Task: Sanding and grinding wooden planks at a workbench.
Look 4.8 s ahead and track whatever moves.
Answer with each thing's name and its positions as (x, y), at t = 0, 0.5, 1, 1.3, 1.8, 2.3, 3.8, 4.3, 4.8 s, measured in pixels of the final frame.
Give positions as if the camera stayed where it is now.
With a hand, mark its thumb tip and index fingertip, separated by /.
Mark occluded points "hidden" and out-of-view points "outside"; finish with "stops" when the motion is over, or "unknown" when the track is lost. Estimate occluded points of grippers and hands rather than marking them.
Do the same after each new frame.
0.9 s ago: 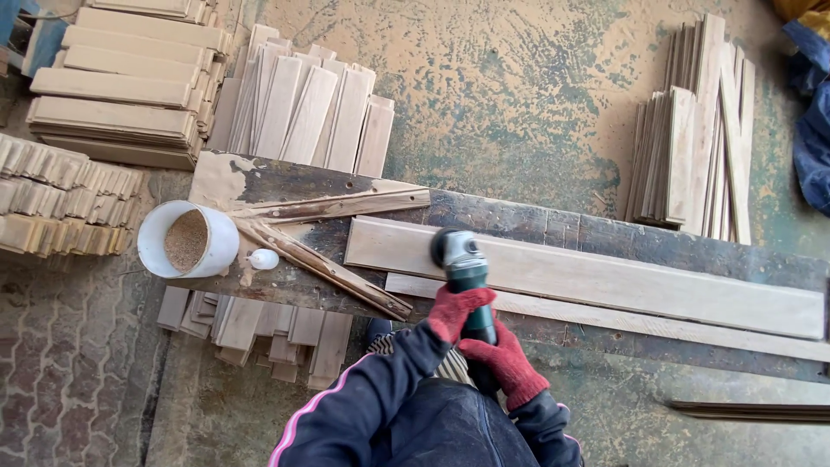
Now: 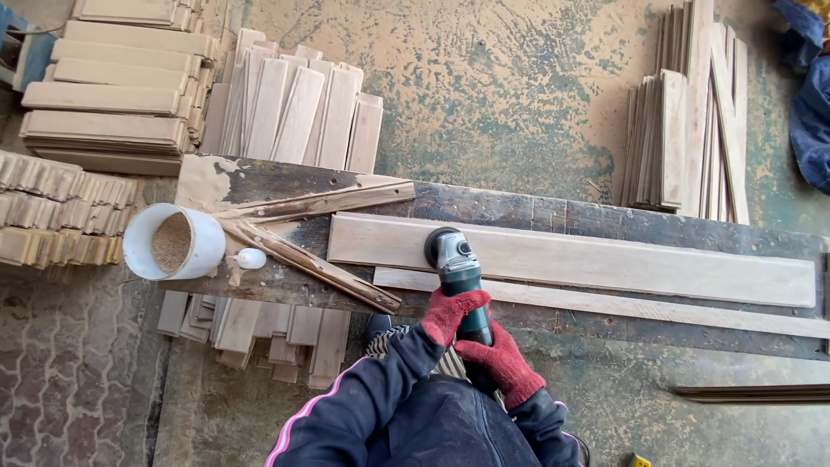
teal angle grinder with sanding disc: (460, 278) (522, 276) (430, 286) (490, 288) (442, 282) (537, 284) (497, 267) (378, 255) (353, 268)
left hand: (484, 299)/(480, 290) (536, 302)/(527, 291) (454, 303)/(448, 293) (507, 314)/(497, 300) (480, 299)/(462, 285) (554, 311)/(543, 299) (516, 287)/(507, 279) (399, 267)/(393, 266) (376, 276)/(375, 275)
right hand: (465, 348)/(468, 328) (501, 336)/(499, 332) (439, 353)/(443, 334) (476, 355)/(480, 345) (436, 352)/(452, 335) (515, 345)/(513, 342) (494, 332)/(495, 326) (393, 320)/(402, 304) (374, 331)/(382, 316)

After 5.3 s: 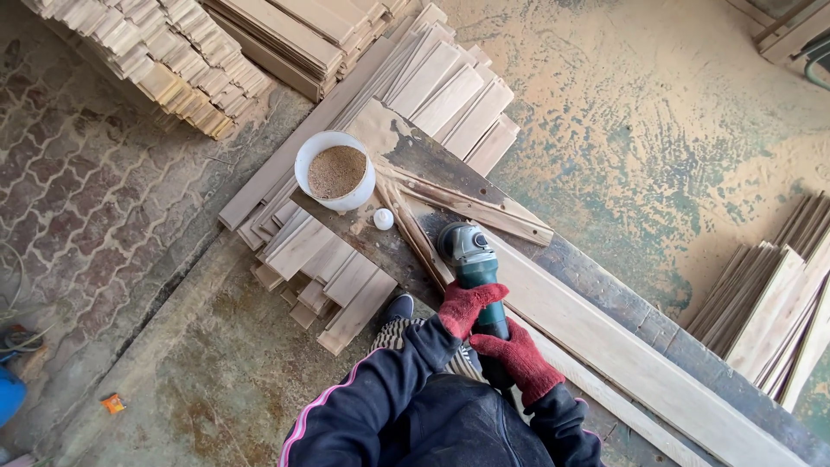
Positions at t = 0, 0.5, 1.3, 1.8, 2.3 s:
teal angle grinder with sanding disc: (477, 271) (484, 272) (471, 284) (568, 325) (509, 279)
left hand: (501, 291)/(491, 285) (506, 293)/(498, 289) (496, 305)/(490, 298) (583, 356)/(569, 342) (526, 305)/(518, 295)
right hand: (478, 338)/(481, 327) (481, 339)/(484, 332) (473, 353)/(474, 334) (536, 383)/(533, 381) (492, 343)/(493, 335)

